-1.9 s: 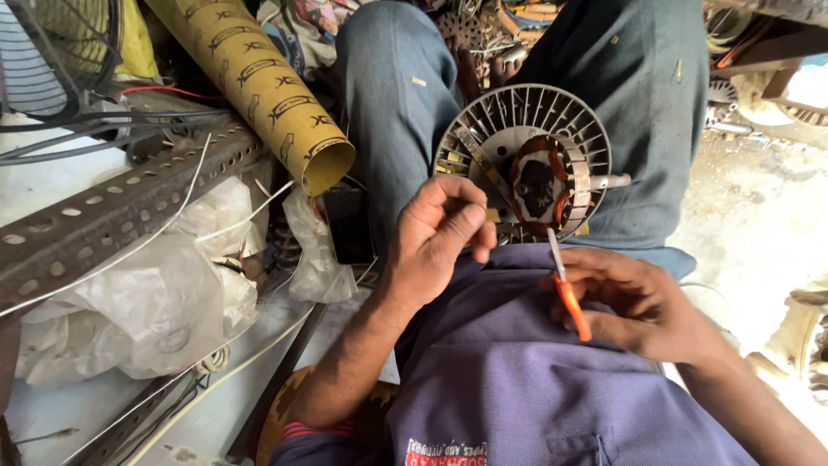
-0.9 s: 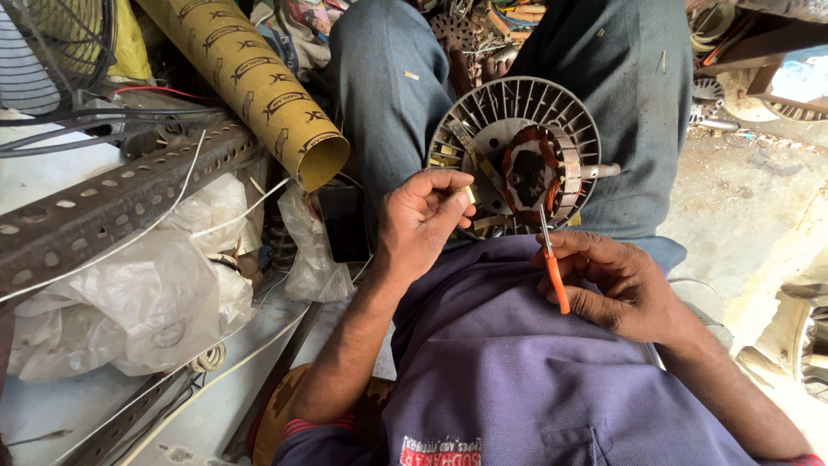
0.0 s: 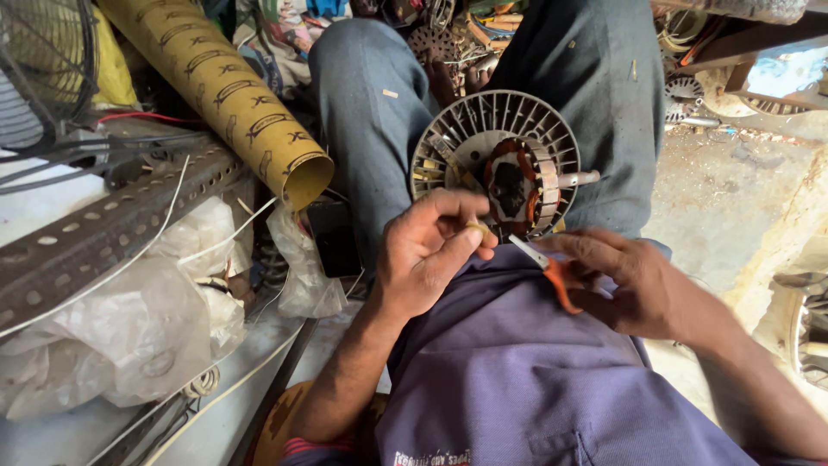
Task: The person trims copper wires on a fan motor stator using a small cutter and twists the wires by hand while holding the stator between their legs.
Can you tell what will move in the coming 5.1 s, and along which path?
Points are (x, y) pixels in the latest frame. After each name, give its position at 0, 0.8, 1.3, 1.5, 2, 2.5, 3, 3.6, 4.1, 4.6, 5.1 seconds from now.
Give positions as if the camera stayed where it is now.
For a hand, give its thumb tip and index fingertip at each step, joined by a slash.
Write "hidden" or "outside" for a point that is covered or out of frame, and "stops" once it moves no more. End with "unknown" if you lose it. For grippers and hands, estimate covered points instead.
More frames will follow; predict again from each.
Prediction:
orange-handled scissors: (551, 271) (592, 245) (592, 245) (592, 245) (592, 245) (592, 245) (592, 245) (592, 245) (592, 245) (592, 245) (582, 254)
small yellow insulation paper strip: (477, 228) (553, 245) (557, 214) (553, 171) (565, 163) (554, 168) (558, 164) (561, 161) (567, 161) hidden hidden
left hand: (477, 232)/(477, 210) (553, 248)/(555, 233) (545, 213)/(545, 193) (537, 177)/(542, 161) (543, 172)/(558, 155) (529, 176)/(550, 151) (532, 173)/(551, 156) (536, 178)/(557, 159) (535, 167)/(555, 152) (531, 184)/(528, 96) (526, 250)/(545, 138)
right hand: (577, 298)/(551, 243) (561, 267)/(562, 251) (564, 233)/(576, 205) (553, 223)/(576, 168) (546, 232)/(571, 173) (549, 234)/(570, 173) (551, 231)/(573, 170) (547, 237)/(565, 175) (551, 234)/(572, 174) (575, 220)/(590, 168) (541, 243)/(561, 156)

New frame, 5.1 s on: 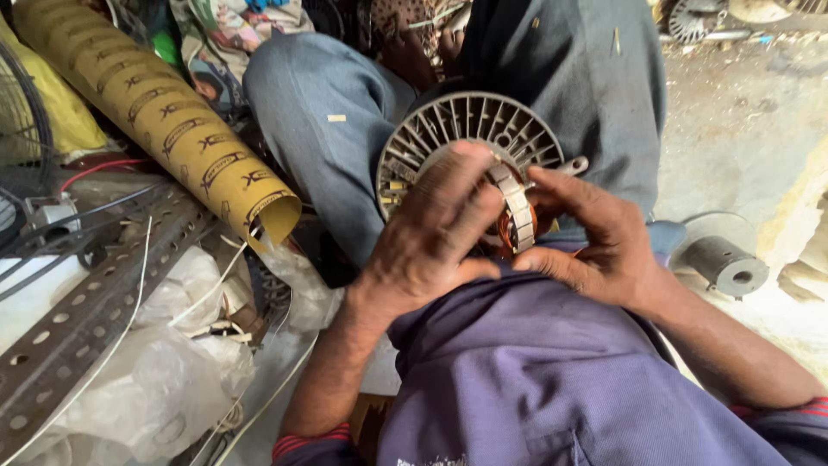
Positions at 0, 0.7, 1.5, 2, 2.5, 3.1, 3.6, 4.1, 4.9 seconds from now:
orange-handled scissors: (577, 257) (566, 264) (508, 286) (509, 291) (538, 278) (578, 260) stops
small yellow insulation paper strip: hidden hidden (448, 256) (465, 267) (531, 292) (539, 273) (544, 253) (531, 211) (526, 215)
left hand: (509, 277)/(497, 188) (424, 247)/(418, 240) (441, 259)/(437, 240) (459, 269)/(437, 231) (518, 318)/(522, 304) (535, 274)/(529, 261) (526, 255)/(526, 241) (519, 216)/(521, 206) (513, 214)/(510, 207)
right hand: (524, 266)/(533, 170) (583, 277)/(571, 248) (534, 317)/(508, 264) (527, 317)/(503, 267) (550, 306)/(534, 280) (551, 285)/(550, 270) (556, 259)/(556, 247) (533, 253)/(548, 202) (533, 254)/(545, 203)

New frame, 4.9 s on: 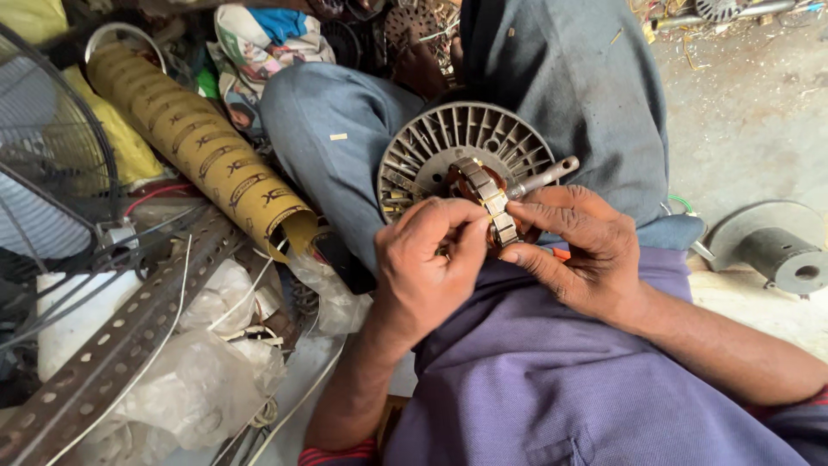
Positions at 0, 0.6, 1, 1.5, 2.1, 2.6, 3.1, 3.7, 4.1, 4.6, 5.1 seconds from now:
small yellow insulation paper strip: (493, 217) (494, 211) (482, 213) (497, 258) hidden hidden (472, 212) (478, 200) (475, 211) stops
left hand: (481, 217)/(476, 210) (466, 238)/(482, 210) (473, 229)/(473, 214) (484, 263)/(484, 252) (504, 260)/(503, 242) (493, 260)/(485, 251) (472, 234)/(467, 224) (461, 235)/(465, 211) (453, 235)/(463, 213) (462, 239)/(470, 220) (468, 241)/(473, 223)
right hand: (511, 255)/(517, 205) (511, 254)/(515, 204) (507, 250)/(513, 201) (515, 264)/(524, 216) (526, 269)/(520, 258) (515, 273)/(514, 256) (515, 249)/(523, 205) (496, 256)/(506, 193) (498, 259)/(505, 197) (501, 254)/(511, 199) (504, 253)/(514, 207)

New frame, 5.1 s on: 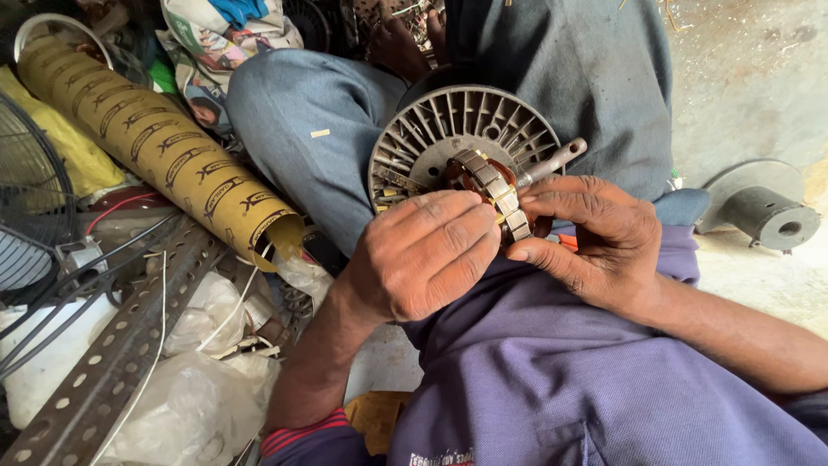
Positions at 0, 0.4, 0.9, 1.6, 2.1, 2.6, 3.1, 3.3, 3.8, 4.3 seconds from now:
copper-wound motor stator with shaft: (489, 197) (491, 194) (490, 198) (492, 197) (492, 198) (494, 198) (488, 220) (490, 216) (489, 217) (491, 207)
left hand: (488, 249)/(494, 230) (495, 250)/(499, 225) (488, 251)/(490, 228) (493, 247)/(508, 219) (498, 238)/(505, 217) (500, 215)/(495, 209) (472, 232)/(481, 214) (468, 222)/(479, 209) (476, 225)/(485, 218) (444, 248)/(442, 226)
right hand: (522, 254)/(530, 204) (523, 253)/(532, 203) (522, 252)/(530, 201) (523, 257)/(530, 205) (523, 254)/(533, 202) (523, 252)/(532, 199) (515, 265)/(512, 187) (512, 260)/(504, 183) (516, 260)/(526, 204) (536, 258)/(544, 221)

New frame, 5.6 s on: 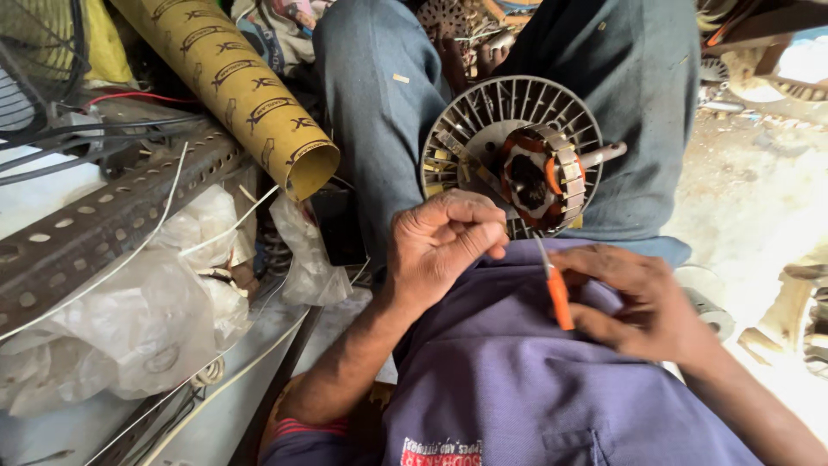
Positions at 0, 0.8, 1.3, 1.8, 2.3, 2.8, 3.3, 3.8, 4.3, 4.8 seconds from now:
orange-handled scissors: (555, 283) (571, 254) (601, 265) stops
copper-wound motor stator with shaft: (542, 177) (542, 177) (542, 177) (542, 177) (542, 177) (542, 177) (542, 177) (542, 177) (533, 197) (544, 194)
small yellow insulation paper strip: hidden (514, 229) (574, 259) (561, 272) (567, 267) (572, 262) (572, 263) (575, 265) (557, 210) (555, 209)
left hand: (489, 229)/(492, 219) (504, 237)/(502, 221) (568, 268)/(571, 255) (562, 264)/(559, 256) (568, 269)/(585, 257) (577, 267)/(586, 254) (563, 273)/(577, 259) (575, 262)/(576, 250) (545, 208)/(551, 198) (546, 207)/(548, 199)
right hand: (568, 318)/(557, 257) (592, 291)/(568, 251) (578, 280)/(580, 259) (570, 277)/(572, 263) (575, 272)/(555, 268) (578, 270)/(573, 252) (581, 272)/(578, 256) (577, 271)/(580, 257) (539, 270)/(568, 140) (559, 262)/(569, 127)

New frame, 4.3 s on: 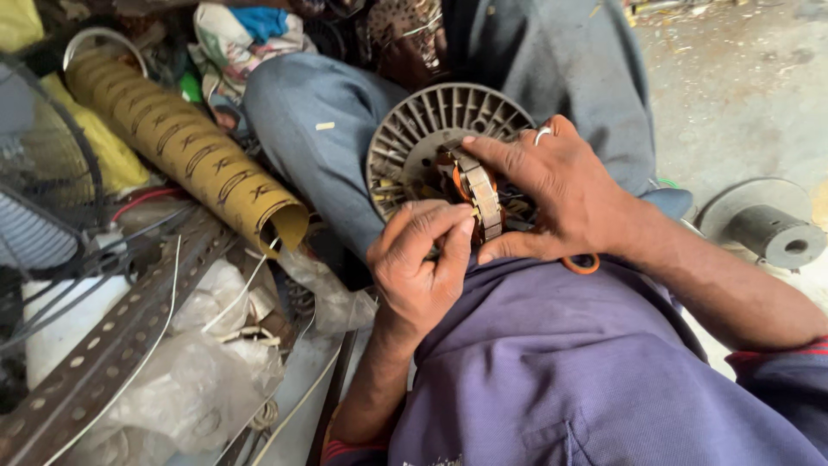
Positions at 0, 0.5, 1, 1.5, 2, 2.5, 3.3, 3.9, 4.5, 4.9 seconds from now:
orange-handled scissors: (569, 254) (569, 254) (569, 254) (569, 254) (569, 254) (551, 235) (568, 249) (548, 228) (570, 217) (570, 217)
small yellow insulation paper strip: (475, 212) (478, 210) (493, 203) (488, 209) hidden hidden hidden hidden hidden hidden
small yellow insulation paper strip: hidden hidden hidden hidden hidden hidden hidden (400, 195) (522, 260) (512, 250)
left hand: (465, 213)/(463, 204) (470, 210)/(467, 202) (486, 205)/(479, 195) (480, 204)/(468, 199) (407, 179)/(397, 176) (385, 210)/(387, 204) (399, 185)/(382, 172) (396, 202)/(389, 201) (515, 263)/(509, 252) (506, 246)/(503, 239)
right hand: (489, 267)/(474, 136) (499, 258)/(465, 127) (512, 203)/(469, 127) (513, 201)/(470, 127) (519, 216)/(481, 127) (584, 258)/(560, 227) (601, 275)/(564, 229) (591, 261)/(545, 227) (537, 269)/(532, 254) (525, 258)/(526, 244)

